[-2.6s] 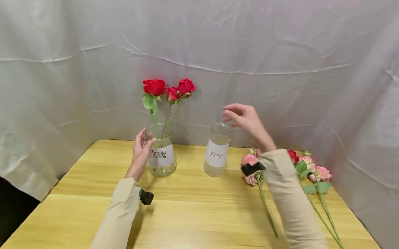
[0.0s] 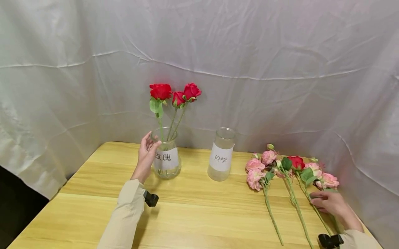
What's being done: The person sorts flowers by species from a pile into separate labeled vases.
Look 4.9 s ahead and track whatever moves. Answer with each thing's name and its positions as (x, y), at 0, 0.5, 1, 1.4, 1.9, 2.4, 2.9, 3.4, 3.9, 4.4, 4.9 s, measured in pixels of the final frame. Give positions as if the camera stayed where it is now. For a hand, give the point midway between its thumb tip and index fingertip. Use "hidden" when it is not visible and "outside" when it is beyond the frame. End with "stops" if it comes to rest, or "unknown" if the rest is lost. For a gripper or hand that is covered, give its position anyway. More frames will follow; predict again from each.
red rose with long stem: (303, 187) (306, 183) (309, 172) (309, 168) (301, 166) (293, 159) (286, 141) (275, 127) (260, 115) (243, 104) (223, 104)
right hand: (312, 198) (311, 194) (311, 187) (304, 183) (293, 176) (284, 165) (275, 149) (260, 133) (244, 121) (226, 111) (207, 113)

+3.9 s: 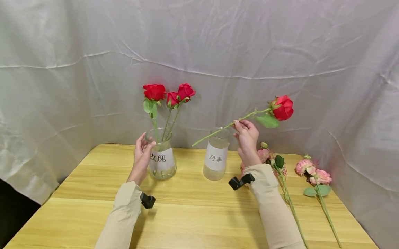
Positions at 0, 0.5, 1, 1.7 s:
red rose with long stem: (254, 113) (237, 103) (217, 103) (202, 102)
right hand: (238, 120) (220, 111) (201, 113) (190, 114)

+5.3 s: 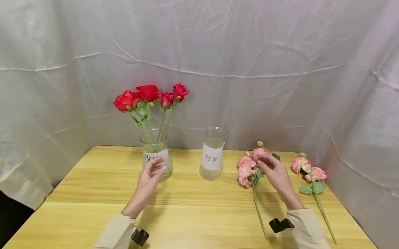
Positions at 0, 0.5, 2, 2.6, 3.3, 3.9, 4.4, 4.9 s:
pink flower sprig with short stem: (253, 181) (253, 181) (253, 181) (253, 181) (254, 177) (261, 168) (260, 158) (267, 131)
left hand: (165, 162) (186, 159) (211, 146) stops
right hand: (257, 158) (264, 172) (258, 185) (256, 189) (256, 185) (262, 174) (261, 160) (262, 135)

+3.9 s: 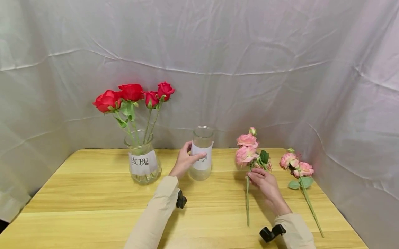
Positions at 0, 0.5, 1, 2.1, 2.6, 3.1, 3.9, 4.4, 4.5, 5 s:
pink flower sprig with short stem: (250, 167) (249, 156) (255, 129) (241, 99) (228, 107) (219, 112) (202, 133) stops
right hand: (251, 172) (251, 158) (251, 133) (238, 103) (226, 110) (218, 116) (216, 126) (224, 129) (226, 130) (246, 134)

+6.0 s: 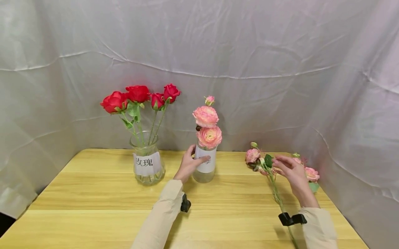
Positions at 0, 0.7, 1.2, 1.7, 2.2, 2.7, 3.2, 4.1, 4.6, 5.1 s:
pink flower sprig with long stem: (271, 177) (271, 177) (271, 177) (271, 177) (270, 176) (278, 165) (283, 159) (290, 126) (289, 113) (292, 106)
right hand: (275, 158) (283, 167) (281, 176) (276, 187) (274, 187) (276, 177) (281, 169) (278, 132) (276, 117) (280, 110)

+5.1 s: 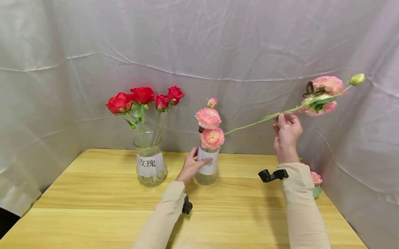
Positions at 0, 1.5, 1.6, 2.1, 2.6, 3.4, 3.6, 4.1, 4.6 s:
pink flower sprig with long stem: (296, 109) (260, 104) (258, 104) (238, 102) (230, 104) (225, 102) stops
right hand: (283, 113) (248, 114) (246, 114) (231, 117) (224, 120) (220, 120) (220, 121) (228, 132) (251, 147)

